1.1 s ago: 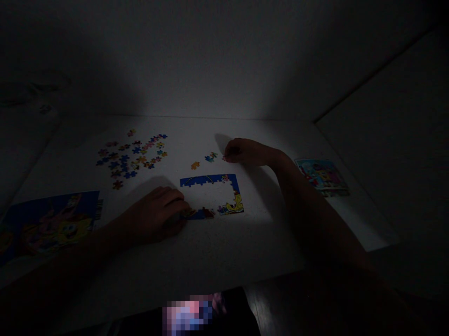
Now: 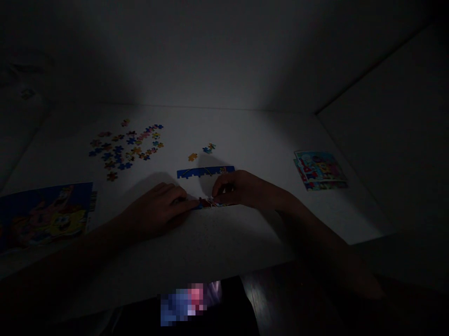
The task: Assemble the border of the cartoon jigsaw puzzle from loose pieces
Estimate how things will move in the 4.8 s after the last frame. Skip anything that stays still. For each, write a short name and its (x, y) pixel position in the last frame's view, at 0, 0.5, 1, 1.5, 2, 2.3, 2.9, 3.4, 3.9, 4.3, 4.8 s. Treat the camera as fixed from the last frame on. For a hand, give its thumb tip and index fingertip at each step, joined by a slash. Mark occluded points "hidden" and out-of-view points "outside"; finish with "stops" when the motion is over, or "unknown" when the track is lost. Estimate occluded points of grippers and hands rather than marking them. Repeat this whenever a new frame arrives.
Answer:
left hand: (187, 210)/(197, 205) (187, 210)/(197, 205) (188, 210)/(198, 205) (188, 210)/(198, 204) (205, 208)/(211, 199) (207, 213)/(213, 205) (206, 214)/(215, 205) (206, 214)/(215, 203) stops
right hand: (216, 203)/(215, 204) (215, 200)/(211, 202) (213, 199)/(212, 200) (227, 203)/(225, 200) stops

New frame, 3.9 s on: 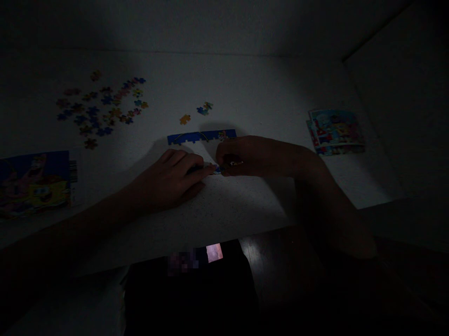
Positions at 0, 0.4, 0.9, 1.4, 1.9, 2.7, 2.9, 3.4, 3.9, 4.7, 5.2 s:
left hand: (201, 182)/(213, 171) (201, 182)/(213, 170) (202, 182)/(213, 169) (199, 180)/(210, 167) (188, 176)/(189, 167) (186, 177)/(186, 170) (187, 176)/(186, 171) (187, 176)/(186, 171) (187, 175)/(186, 171) (185, 178)/(185, 168) (179, 170)/(175, 139)
right hand: (223, 173)/(224, 171) (223, 173)/(223, 171) (224, 173)/(222, 171) (228, 132)/(224, 131) (233, 119)/(231, 117) (232, 120)/(231, 118) (232, 119)/(231, 118) (232, 119)/(231, 118) (232, 120)/(231, 118) (227, 126)/(225, 125) (222, 153)/(217, 128)

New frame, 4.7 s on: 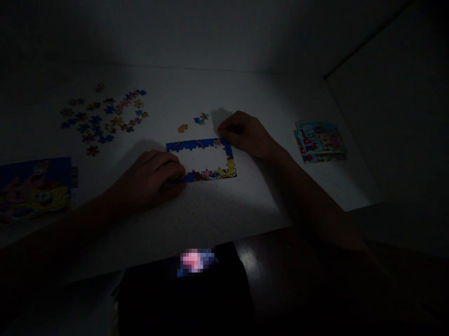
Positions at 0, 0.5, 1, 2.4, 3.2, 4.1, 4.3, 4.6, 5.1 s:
yellow-green puzzle piece: (203, 117) (203, 117) (203, 117) (215, 124) (214, 121) (217, 127) hidden hidden hidden
left hand: (183, 183)/(183, 174) (176, 176)/(173, 146) (179, 176)/(175, 146) (178, 182)/(172, 143) (177, 187)/(176, 148) (176, 183)/(176, 148) stops
right hand: (222, 135)/(220, 133) (217, 160)/(213, 137) (219, 174)/(208, 140) (215, 127)/(213, 124) (218, 128)/(210, 121) (221, 130)/(217, 126) stops

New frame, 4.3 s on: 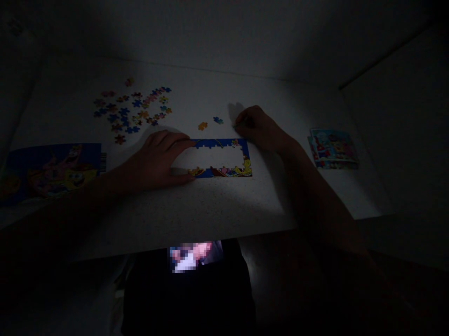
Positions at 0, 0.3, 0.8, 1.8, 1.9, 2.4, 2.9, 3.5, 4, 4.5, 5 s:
orange puzzle piece: (203, 126) (203, 126) (203, 126) (203, 126) (203, 126) (201, 128) (203, 152) (196, 167) (193, 170) stops
left hand: (192, 176)/(195, 143) (193, 176)/(195, 143) (193, 176)/(195, 143) (196, 173)/(194, 145) (196, 174)/(195, 145) (195, 177)/(194, 145) (177, 170)/(184, 177) (178, 178)/(190, 185) stops
right hand: (237, 130)/(235, 124) (238, 131)/(236, 124) (239, 130)/(236, 125) (209, 128)/(204, 124) (215, 128)/(206, 122) (202, 128)/(200, 129) (202, 148)/(200, 150) (196, 161)/(192, 162) (193, 164)/(189, 165) (194, 169)/(190, 167) (195, 159)/(192, 160)

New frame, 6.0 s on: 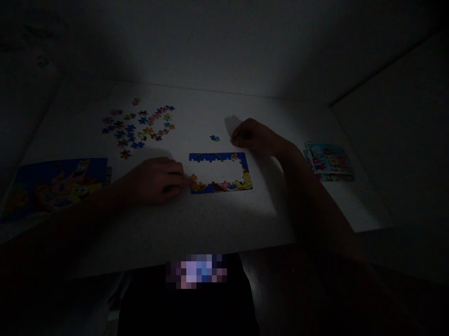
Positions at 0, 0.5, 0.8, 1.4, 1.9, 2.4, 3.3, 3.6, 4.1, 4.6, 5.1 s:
yellow-green puzzle piece: (233, 141) (211, 149) (196, 168) (193, 170) stops
blue puzzle piece: (215, 138) (215, 138) (215, 138) (215, 138) (215, 138) (215, 138) (215, 138) (215, 138) (214, 138) (202, 148) (194, 163)
left hand: (180, 184)/(192, 185) (180, 184)/(193, 184) (180, 184)/(191, 186) (178, 185)/(191, 185) (177, 186)/(191, 184) (178, 185)/(192, 184) (177, 185)/(193, 184) (178, 185)/(193, 185) (177, 184)/(192, 184) (178, 179)/(191, 174) (178, 179)/(191, 175)
right hand: (233, 144)/(232, 140) (212, 153)/(211, 149) (197, 170)/(199, 165) (198, 172)/(191, 171) (196, 172)/(192, 171) (197, 171)/(194, 172) (195, 171)/(193, 172) (201, 156)/(200, 157) (217, 142)/(215, 140) (204, 152)/(202, 148) (192, 161)/(194, 161)

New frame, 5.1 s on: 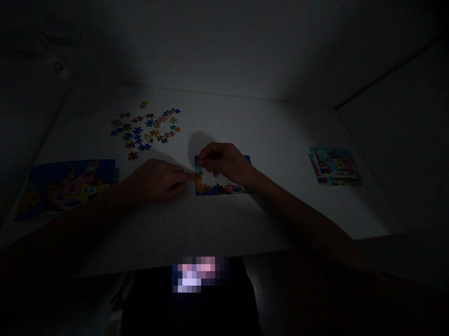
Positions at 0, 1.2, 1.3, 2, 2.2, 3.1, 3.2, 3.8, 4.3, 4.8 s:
left hand: (183, 181)/(196, 178) (184, 182)/(196, 178) (184, 182)/(197, 178) (185, 181)/(196, 178) (184, 181)/(196, 179) (186, 167)/(193, 159) (186, 166)/(194, 157) (185, 166)/(197, 155) (186, 167)/(196, 159) (187, 169)/(195, 165)
right hand: (198, 164)/(199, 163) (201, 164)/(197, 164) (201, 163)/(197, 163) (201, 162)/(197, 164) (200, 162)/(198, 165) (198, 167)/(195, 165) (198, 167)/(195, 166) (202, 164)/(201, 159) (202, 176)/(203, 177) (202, 174)/(199, 174)

